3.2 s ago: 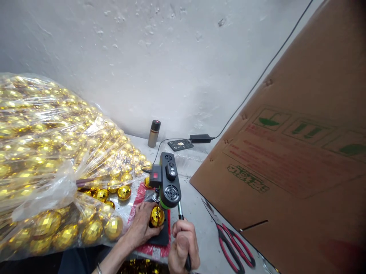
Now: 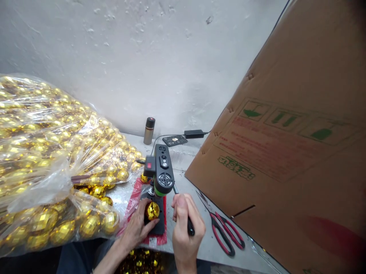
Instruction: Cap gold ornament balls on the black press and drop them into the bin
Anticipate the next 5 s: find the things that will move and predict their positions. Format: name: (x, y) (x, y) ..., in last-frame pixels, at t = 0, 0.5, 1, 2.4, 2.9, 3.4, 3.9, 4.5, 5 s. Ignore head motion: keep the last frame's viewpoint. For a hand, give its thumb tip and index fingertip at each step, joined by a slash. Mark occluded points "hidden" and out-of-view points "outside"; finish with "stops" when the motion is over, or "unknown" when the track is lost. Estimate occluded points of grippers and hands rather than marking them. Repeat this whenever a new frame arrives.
gold faceted ornament ball: hidden hidden hidden hidden hidden hidden (136, 181) (138, 204) (147, 204)
black press lever handle: (185, 215) (182, 220) (177, 225) (171, 225) (182, 217) stops
right hand: (180, 199)/(174, 215) (179, 210)/(170, 220) (175, 219)/(166, 228) (170, 224)/(160, 230) (179, 203)/(170, 216) (178, 209)/(170, 222) (178, 208)/(170, 222) (179, 203)/(170, 217) (178, 206)/(170, 223)

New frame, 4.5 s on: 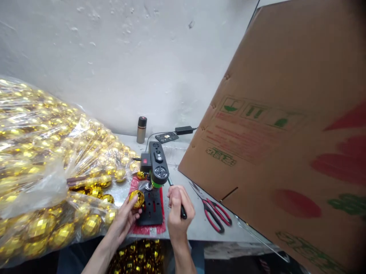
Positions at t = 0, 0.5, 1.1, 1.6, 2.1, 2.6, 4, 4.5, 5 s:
gold faceted ornament ball: (137, 199) (146, 199) (150, 202) (152, 203) (152, 203) (152, 204) hidden hidden hidden
gold faceted ornament ball: (107, 200) (107, 200) (107, 200) (107, 200) (107, 200) (107, 200) (107, 200) (128, 191) (134, 195)
black press lever handle: (178, 202) (178, 203) (177, 205) (175, 210) (175, 210) (175, 211) (177, 205) (177, 205) (180, 201)
left hand: (141, 196)/(137, 197) (152, 200)/(144, 190) (152, 207)/(150, 193) (153, 210)/(151, 195) (154, 210)/(152, 196) (154, 210)/(152, 196) (128, 216)/(128, 205) (131, 197)/(130, 184) unknown
right hand: (176, 190)/(168, 204) (175, 194)/(168, 209) (174, 196)/(168, 208) (173, 204)/(166, 214) (175, 205)/(165, 219) (174, 206)/(164, 218) (173, 196)/(166, 207) (173, 195)/(167, 207) (174, 189)/(169, 202)

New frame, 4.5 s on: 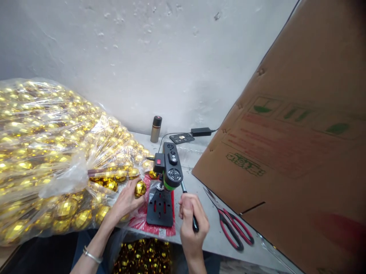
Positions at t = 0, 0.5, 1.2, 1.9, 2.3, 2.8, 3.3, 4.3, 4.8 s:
gold faceted ornament ball: (140, 188) (145, 193) (153, 200) (162, 201) (162, 201) (162, 201) (162, 202) (163, 202) hidden
right hand: (187, 200)/(179, 211) (188, 194)/(181, 206) (188, 195)/(181, 207) (187, 197)/(180, 208) (185, 210)/(177, 219) (185, 212)/(176, 218) (184, 212)/(176, 219) (186, 205)/(178, 212) (181, 207)/(176, 218)

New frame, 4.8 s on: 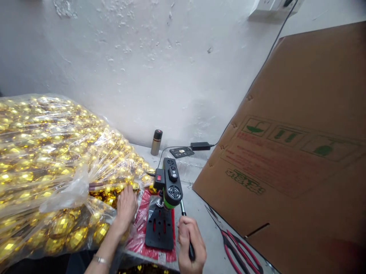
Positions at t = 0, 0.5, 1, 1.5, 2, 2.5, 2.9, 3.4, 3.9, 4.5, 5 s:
gold faceted ornament ball: (138, 189) (142, 190) (158, 217) (162, 221) (162, 221) (162, 221) (162, 221) (161, 221) (152, 264) hidden hidden
gold faceted ornament ball: hidden hidden hidden hidden hidden hidden hidden hidden hidden (145, 194) (155, 224)
black press lever handle: (188, 234) (190, 233) (194, 226) (194, 230) (189, 238) (188, 239) (188, 240) (180, 238) (191, 232) (193, 231) (195, 226)
left hand: (135, 194)/(133, 188) (145, 191)/(142, 185) (160, 225)/(158, 207) (165, 229)/(163, 214) (164, 230)/(163, 217) (164, 230)/(163, 216) (164, 231)/(163, 214) (165, 231)/(164, 213) (146, 216)/(144, 199) (149, 198)/(146, 186) (159, 230)/(158, 213)
right hand: (182, 227)/(177, 239) (187, 223)/(180, 235) (191, 212)/(182, 225) (189, 217)/(182, 228) (187, 233)/(177, 240) (186, 234)/(176, 241) (186, 235)/(176, 242) (179, 237)/(172, 243) (188, 219)/(177, 232) (188, 218)/(180, 232) (190, 214)/(183, 227)

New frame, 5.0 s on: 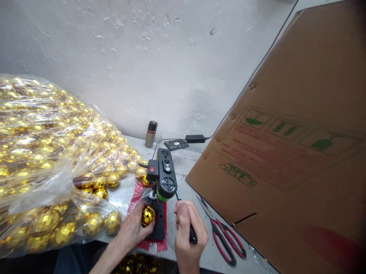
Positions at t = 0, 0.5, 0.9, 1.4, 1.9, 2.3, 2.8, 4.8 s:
gold faceted ornament ball: (148, 215) (151, 210) (154, 212) (154, 213) (154, 213) (155, 213) (154, 214) hidden
large clear bag of gold balls: (59, 159) (59, 159) (59, 159) (59, 159) (59, 159) (59, 159) (59, 159) outside
black press lever handle: (187, 221) (187, 223) (186, 223) (180, 229) (179, 230) (179, 230) (179, 231) (187, 219)
left hand: (151, 221)/(150, 204) (155, 214)/(152, 210) (158, 216)/(155, 205) (158, 217)/(154, 207) (157, 217)/(154, 208) (158, 216)/(154, 208) (158, 217)/(154, 208) (51, 232)/(17, 229)
right hand: (182, 208)/(174, 221) (182, 210)/(174, 222) (183, 211)/(173, 223) (178, 224)/(168, 232) (177, 226)/(165, 231) (179, 226)/(167, 233) (178, 227)/(166, 233) (98, 214)/(103, 199)

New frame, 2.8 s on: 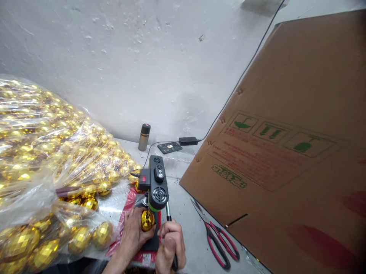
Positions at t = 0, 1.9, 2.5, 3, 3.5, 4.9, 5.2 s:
gold faceted ornament ball: hidden hidden hidden hidden hidden (119, 234) (133, 244)
large clear bag of gold balls: (50, 165) outside outside outside outside (45, 161) (45, 161)
black press lever handle: (172, 241) (179, 230) stops
left hand: (151, 223)/(147, 214) (28, 254)/outside (30, 194)/outside unknown
right hand: (171, 236)/(159, 243) (85, 228)/(91, 210) (85, 237)/(77, 243) (72, 234)/(69, 238) (80, 257)/(69, 239) (122, 268)/(128, 246) (138, 259)/(142, 238)

